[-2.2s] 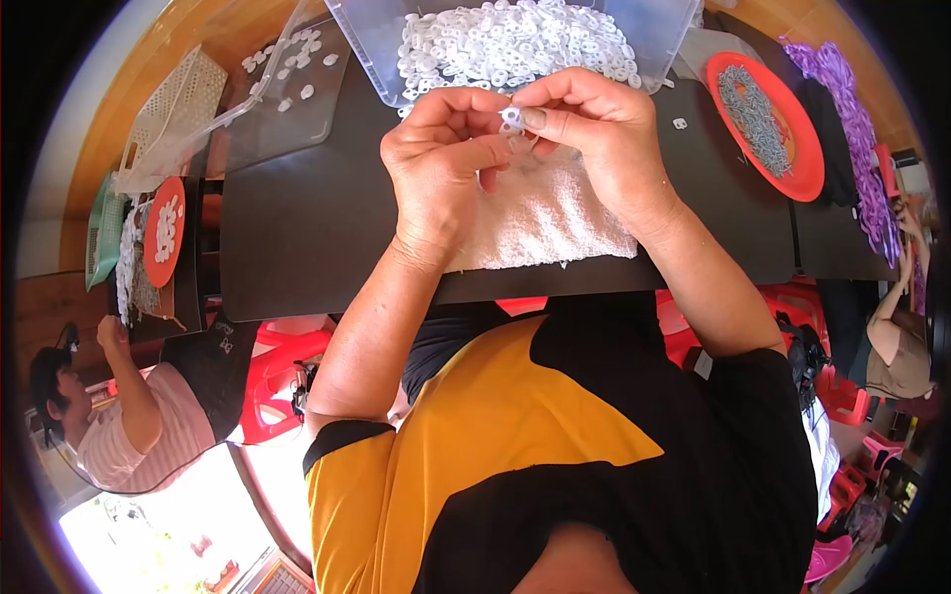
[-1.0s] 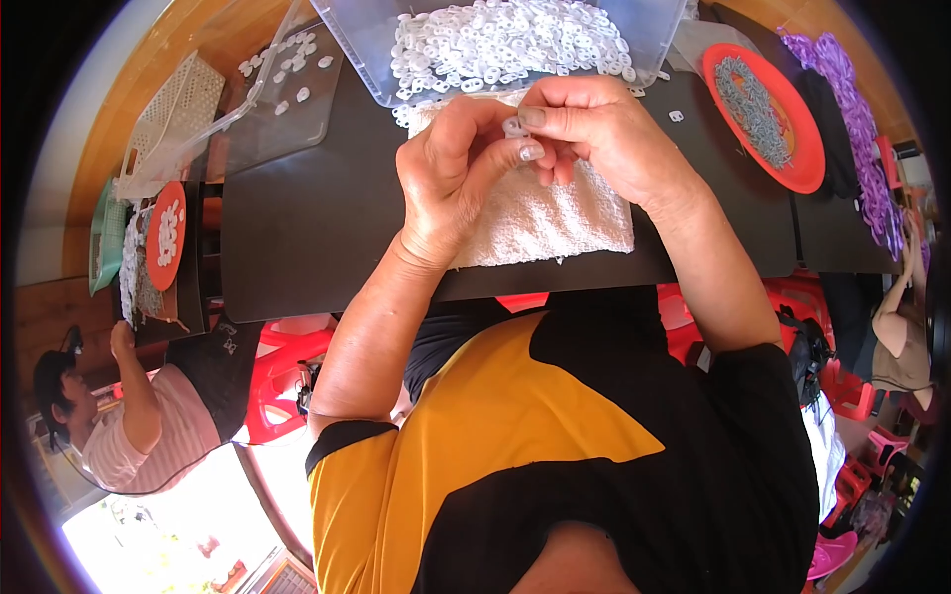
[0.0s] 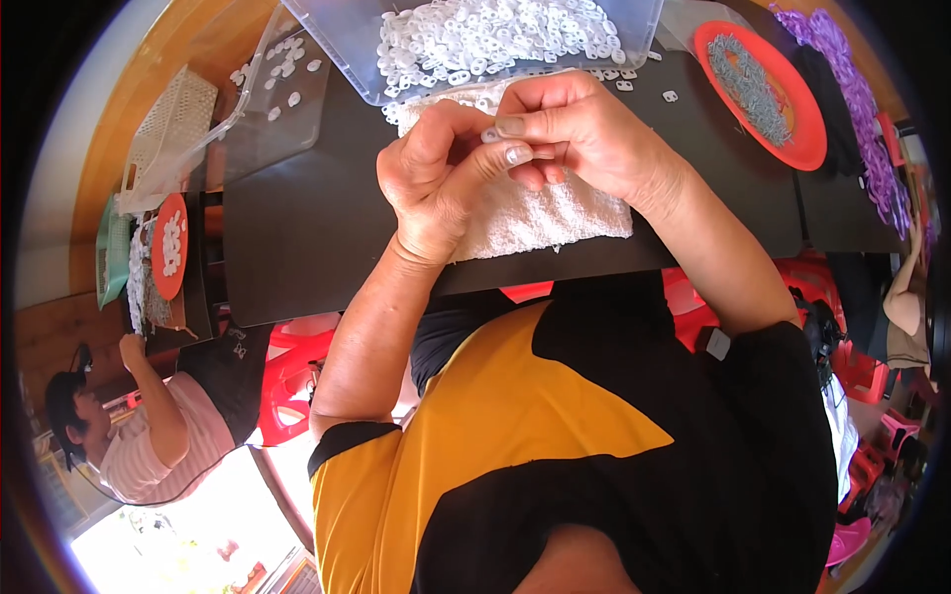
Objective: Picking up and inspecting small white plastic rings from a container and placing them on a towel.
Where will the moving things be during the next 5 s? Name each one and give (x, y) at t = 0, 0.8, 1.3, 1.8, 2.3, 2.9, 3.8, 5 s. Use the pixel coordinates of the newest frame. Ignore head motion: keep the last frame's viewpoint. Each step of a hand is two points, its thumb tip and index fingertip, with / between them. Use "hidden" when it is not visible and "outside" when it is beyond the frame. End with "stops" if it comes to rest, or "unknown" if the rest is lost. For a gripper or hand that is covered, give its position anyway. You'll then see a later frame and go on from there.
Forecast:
left hand: (516, 144)/(497, 134) (222, 51)/(215, 70) (316, 115)/(309, 110) (478, 94)/(489, 95) (491, 116)/(492, 108) (473, 101)/(493, 102) (511, 118)/(508, 111) (481, 109)/(482, 102)
right hand: (505, 117)/(507, 138) (513, 107)/(500, 104) (511, 94)/(506, 88) (522, 92)/(523, 88) (518, 111)/(522, 108) (503, 99)/(502, 97) (527, 85)/(520, 80) (514, 102)/(504, 94)

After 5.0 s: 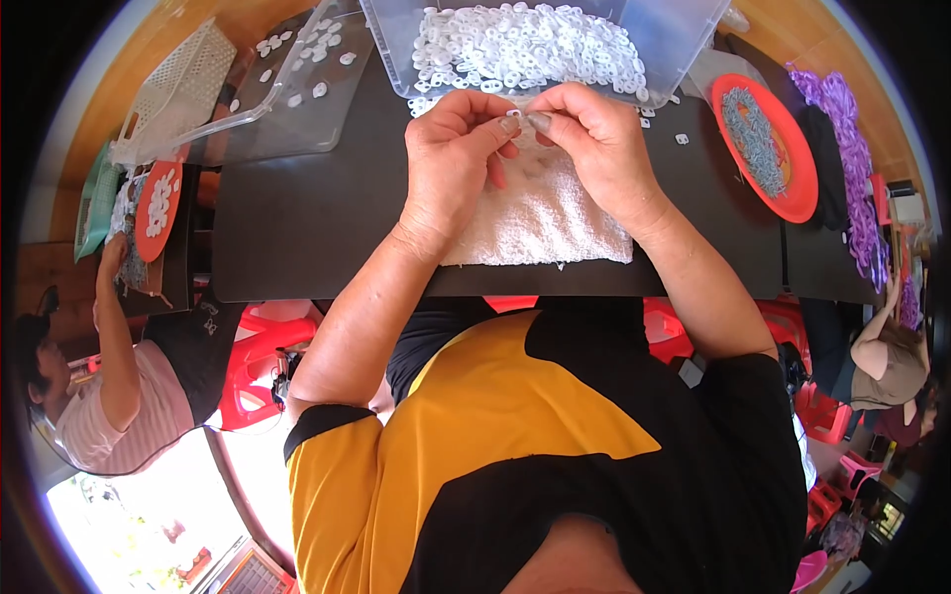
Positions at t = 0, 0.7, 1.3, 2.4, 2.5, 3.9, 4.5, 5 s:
small white plastic ring: hidden hidden hidden (530, 108) (530, 109) (526, 124) (524, 131) (520, 143)
left hand: (513, 120)/(513, 113) (510, 127)/(507, 122) (507, 123)/(506, 120) (503, 116)/(502, 115) (504, 116)/(503, 115) (533, 144)/(519, 108) (535, 153)/(526, 123) (547, 165)/(527, 137)
right hand: (544, 120)/(536, 111) (532, 132)/(521, 129) (531, 72)/(516, 64) (542, 104)/(525, 99) (541, 105)/(524, 100) (542, 116)/(529, 108) (537, 123)/(532, 140) (533, 129)/(535, 156)

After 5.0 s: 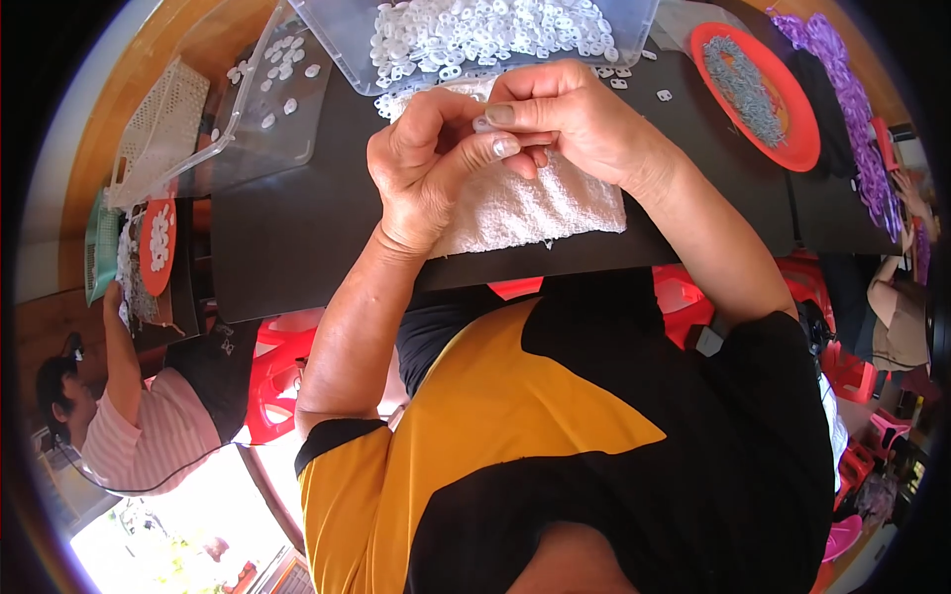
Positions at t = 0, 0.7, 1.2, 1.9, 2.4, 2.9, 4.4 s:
left hand: (514, 142)/(488, 117) (519, 152)/(490, 129) (515, 140)/(484, 130) (151, 69)/(138, 77) (490, 137)/(481, 114) (510, 149)/(493, 120) (499, 125)/(497, 133)
right hand: (493, 109)/(501, 136) (493, 116)/(504, 138) (492, 113)/(498, 137) (534, 104)/(516, 104) (495, 110)/(499, 124) (504, 115)/(509, 126) (531, 112)/(527, 106)

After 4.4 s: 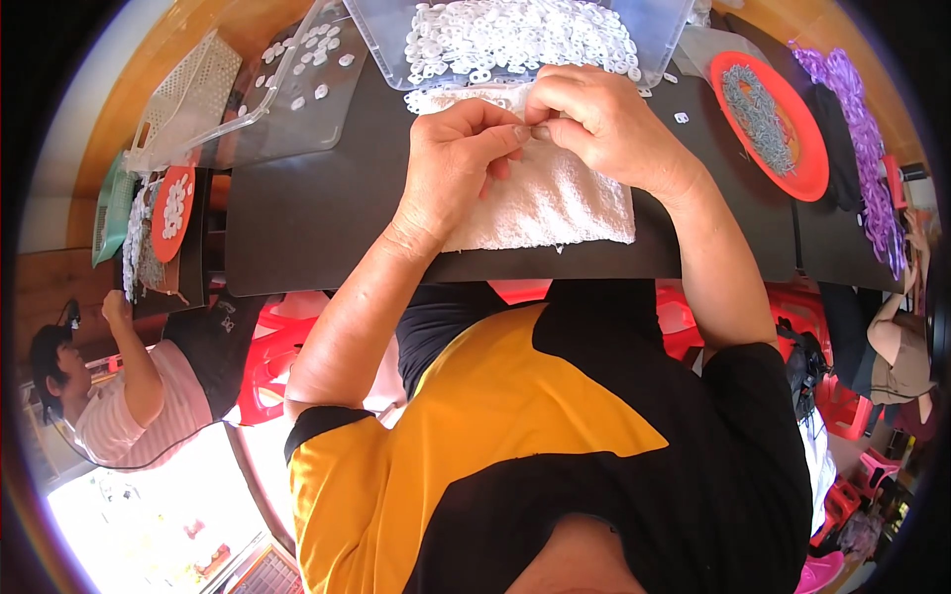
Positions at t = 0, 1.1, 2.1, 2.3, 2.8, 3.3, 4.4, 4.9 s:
small translucent plastic ring: hidden hidden (522, 86) (513, 78) (503, 82) (504, 88) stops
left hand: (522, 130)/(520, 138) (491, 103)/(490, 95) (530, 95)/(520, 92) (518, 91)/(510, 88) (493, 83)/(498, 84) (497, 87)/(497, 89) (495, 92)/(497, 93) (502, 93)/(500, 95)
right hand: (555, 121)/(551, 115) (519, 72)/(513, 82) (527, 68)/(520, 71) (527, 70)/(521, 72) (518, 81)/(514, 84) (529, 93)/(523, 85) (529, 87)/(523, 79) (529, 98)/(525, 89)

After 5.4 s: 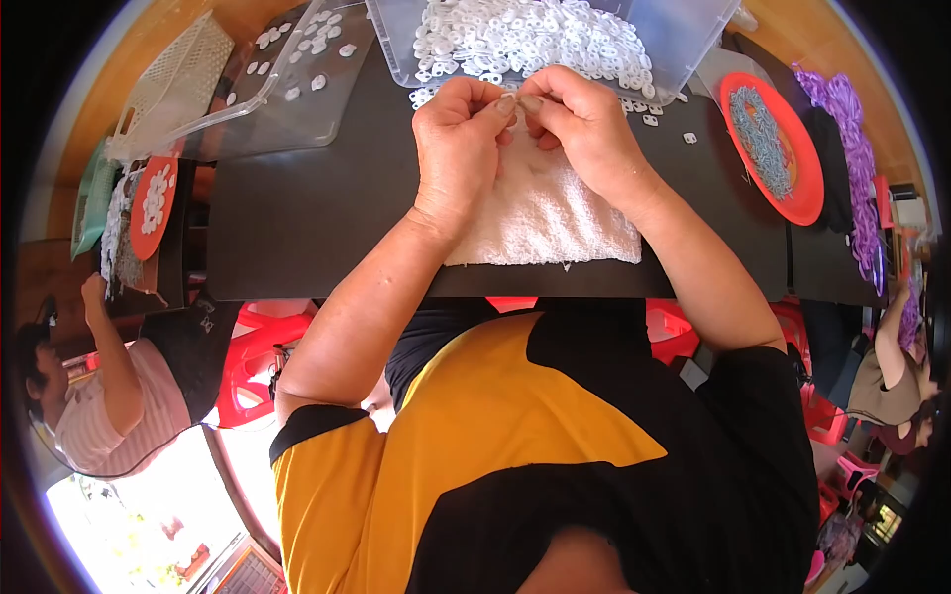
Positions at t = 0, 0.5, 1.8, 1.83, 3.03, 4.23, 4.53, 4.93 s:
small translucent plastic ring: (514, 98) (515, 102) (513, 112) (513, 112) (511, 110) (507, 89) (459, 65) (503, 75)
left hand: (509, 102)/(508, 104) (513, 102)/(511, 108) (510, 110)/(508, 114) (510, 110)/(508, 114) (503, 112)/(499, 117) (506, 95)/(501, 96) (452, 67)/(453, 72) (497, 77)/(497, 83)
right hand: (533, 107)/(522, 106) (543, 111)/(533, 101) (532, 117)/(530, 113) (530, 117)/(530, 112) (537, 117)/(532, 115) (506, 40)/(492, 37) (506, 69)/(492, 62) (553, 86)/(543, 84)

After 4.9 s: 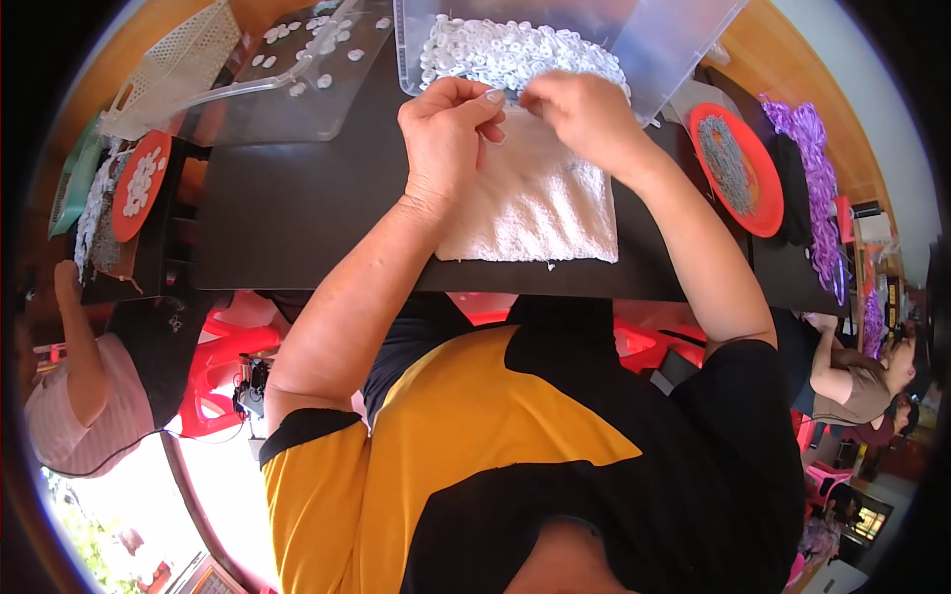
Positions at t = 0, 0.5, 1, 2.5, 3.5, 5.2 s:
small translucent plastic ring: (501, 94) (532, 113) (524, 111) (525, 119) hidden hidden
small white plastic ring: hidden hidden hidden (536, 106) (536, 131) (531, 148)
left hand: (496, 95)/(495, 100) (523, 113)/(526, 120) (515, 104)/(518, 111) (518, 121)/(511, 118) (543, 151)/(537, 115) (554, 172)/(536, 150)
right hand: (541, 108)/(532, 106) (566, 125)/(559, 120) (553, 151)/(550, 142) (549, 108)/(542, 105) (554, 123)/(543, 122) (544, 140)/(539, 153)

